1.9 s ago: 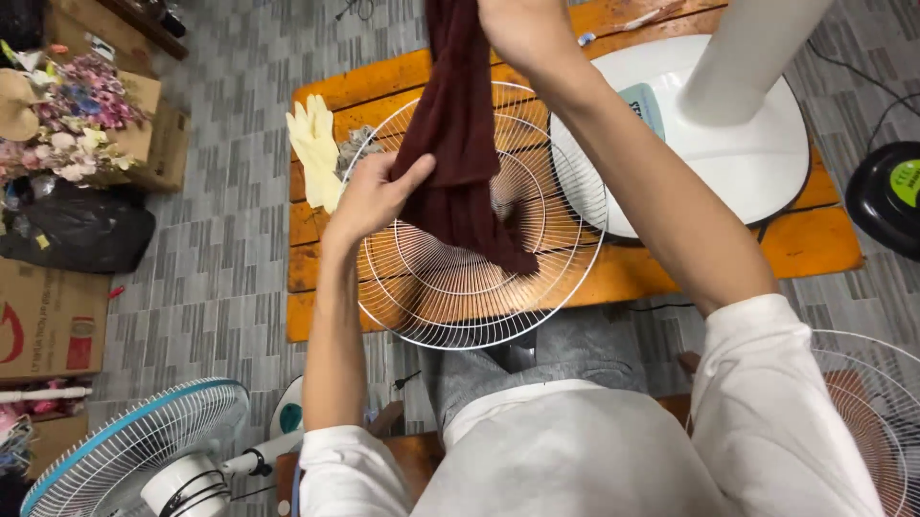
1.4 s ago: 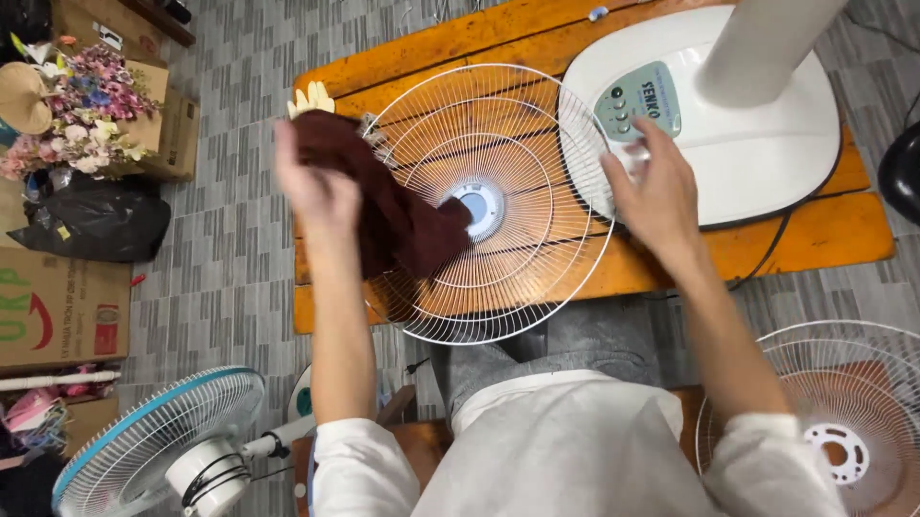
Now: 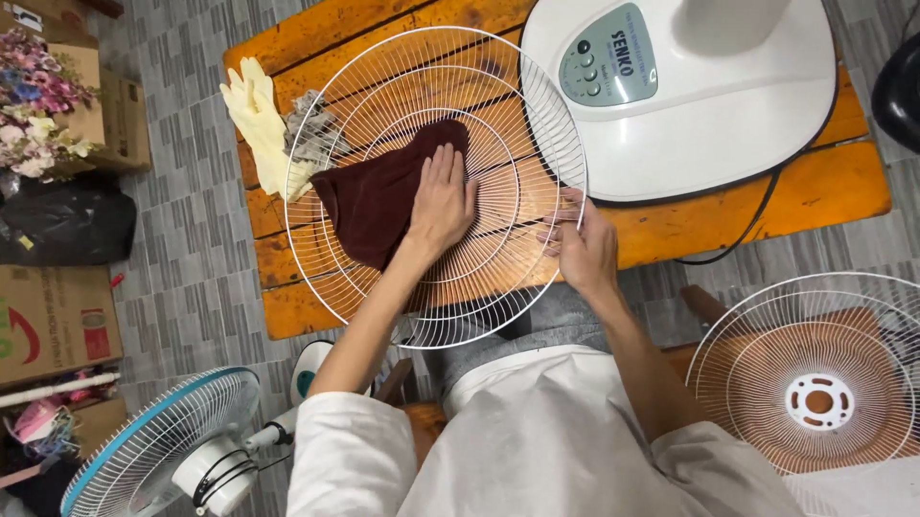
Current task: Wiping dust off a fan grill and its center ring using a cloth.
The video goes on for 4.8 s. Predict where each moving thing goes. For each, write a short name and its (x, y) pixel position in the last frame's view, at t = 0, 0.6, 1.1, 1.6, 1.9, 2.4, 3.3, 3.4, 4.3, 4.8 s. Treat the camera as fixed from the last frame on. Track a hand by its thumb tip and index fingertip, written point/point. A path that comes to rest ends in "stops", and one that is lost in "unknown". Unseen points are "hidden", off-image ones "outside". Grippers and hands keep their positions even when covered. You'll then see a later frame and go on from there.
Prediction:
dark maroon cloth: (388, 195) (393, 220) (437, 209) (473, 210) (472, 189) (481, 196) (471, 222) (461, 224) (410, 238) (439, 233)
white wire fan grill with blue center cap: (436, 192) (434, 191) (433, 192) (432, 187) (433, 175) (439, 162) (420, 179) stops
left hand: (474, 182)/(459, 154) (421, 220)/(420, 210) (485, 239)/(484, 206) (534, 250)/(527, 214) (525, 191)/(491, 166) (518, 228)/(489, 194) (513, 261)/(482, 231) (497, 249)/(463, 221) (448, 253)/(424, 237) (496, 264)/(489, 236)
right hand: (568, 230)/(561, 195) (568, 228)/(563, 189) (566, 233)/(560, 194) (567, 239)/(564, 202) (558, 240)/(558, 207) (555, 247)/(568, 208) stops

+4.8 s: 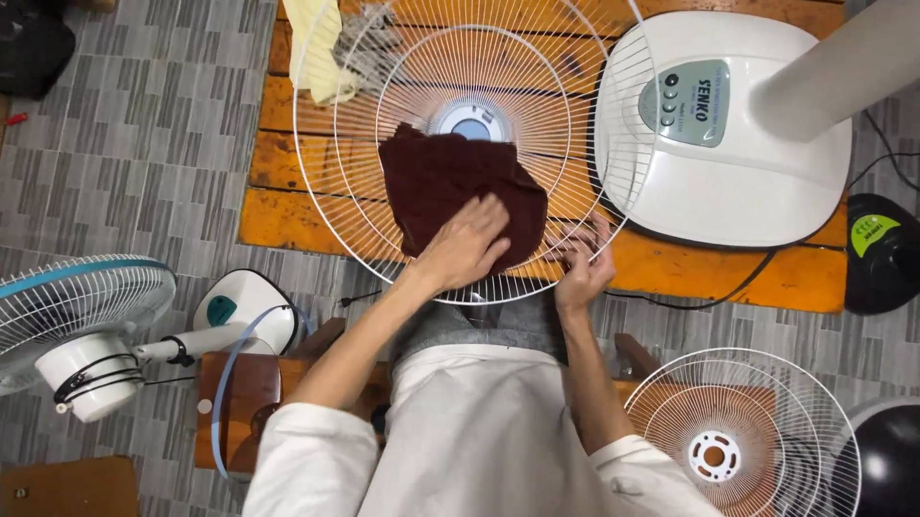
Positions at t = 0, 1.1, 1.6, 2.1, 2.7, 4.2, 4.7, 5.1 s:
dark maroon cloth: (463, 194) (462, 181) (389, 148) (442, 184) (403, 193) (412, 198) (248, 240) (76, 330)
white wire fan grill with blue center cap: (471, 134) (481, 125) (481, 139) (480, 132) (471, 151) (470, 171) (472, 167) (456, 160)
left hand: (508, 243)/(508, 216) (506, 227)/(504, 215) (421, 151)/(411, 141) (492, 239)/(486, 221) (429, 217)/(406, 192) (411, 205)/(402, 181) (126, 256)/(147, 227) outside
right hand: (571, 250)/(596, 212) (568, 254)/(601, 215) (569, 258)/(595, 218) (567, 251)/(605, 213) (568, 253)/(598, 211) (582, 256)/(599, 220) (596, 239)/(600, 214) (598, 238)/(639, 209)

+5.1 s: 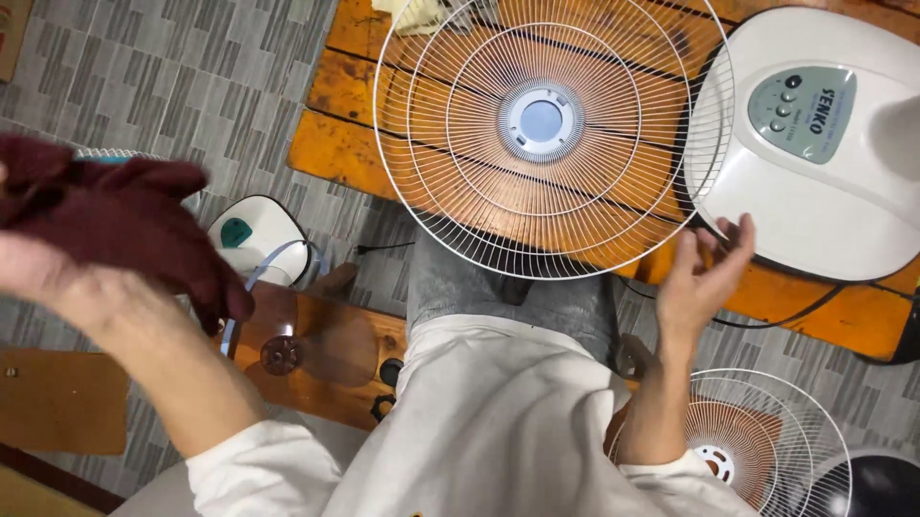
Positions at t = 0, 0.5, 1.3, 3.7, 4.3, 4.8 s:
dark maroon cloth: (122, 223) (325, 114) (147, 188) hidden (229, 127) outside
left hand: outside/(29, 164) (285, 89)/(281, 63) (77, 157)/(107, 151) unknown
right hand: (685, 235)/(742, 213) (690, 270)/(699, 251) (172, 162)/(207, 158) unknown

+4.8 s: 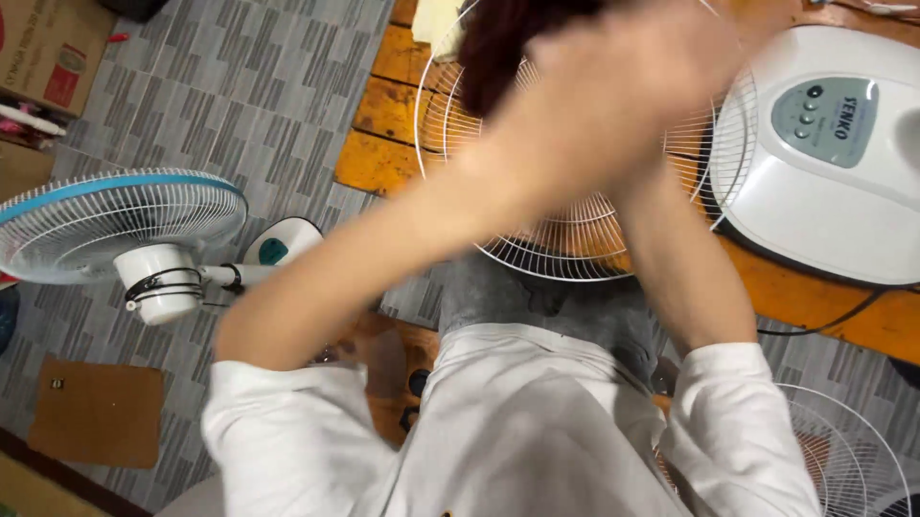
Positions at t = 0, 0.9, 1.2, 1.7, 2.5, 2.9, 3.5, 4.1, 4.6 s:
dark maroon cloth: (510, 43) (491, 120) (514, 126) (508, 134) (479, 140) (491, 127) (546, 113) (500, 115) (509, 120)
white wire fan grill with blue center cap: (582, 122) (562, 146) (560, 145) (570, 150) (569, 161) (568, 160) (569, 161) (562, 153) (563, 163)
left hand: (660, 72)/(740, 23) (402, 124)/(407, 137) (397, 137)/(403, 147) (404, 144)/(410, 153) (405, 146)/(410, 157) (403, 151)/(411, 159) (407, 147)/(409, 157) (405, 134)/(408, 139) (413, 138)/(414, 134)
right hand: (527, 43)/(516, 37) (456, 152)/(458, 116) (512, 163)/(508, 144) (500, 171)/(508, 164) (451, 188)/(445, 149) (465, 161)/(465, 132) (559, 143)/(560, 126) (494, 156)/(489, 135) (470, 157)/(480, 150)

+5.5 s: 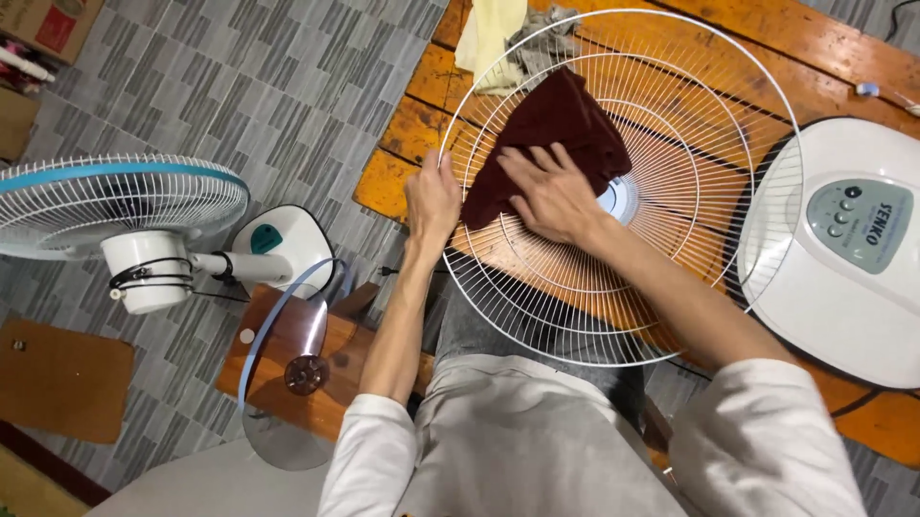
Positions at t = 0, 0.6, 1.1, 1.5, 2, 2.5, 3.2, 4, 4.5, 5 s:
right hand: (513, 192)/(500, 153) (500, 180)/(488, 134) (493, 180)/(487, 135) (502, 182)/(499, 137) (509, 190)/(503, 149) (508, 187)/(507, 140) (501, 174)/(500, 131) (508, 180)/(508, 136) (501, 172)/(505, 122) (503, 163)/(510, 117)

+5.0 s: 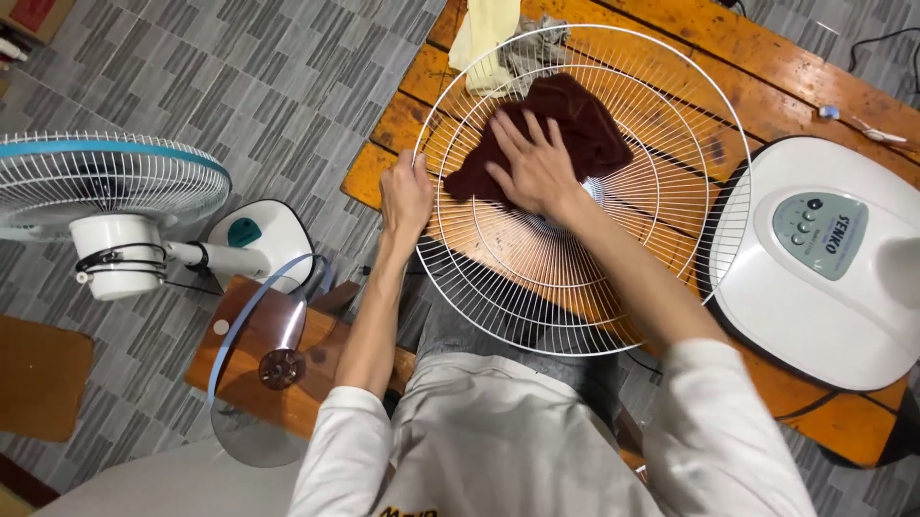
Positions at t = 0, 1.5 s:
right hand: (490, 166)/(496, 122) (503, 156)/(517, 114)

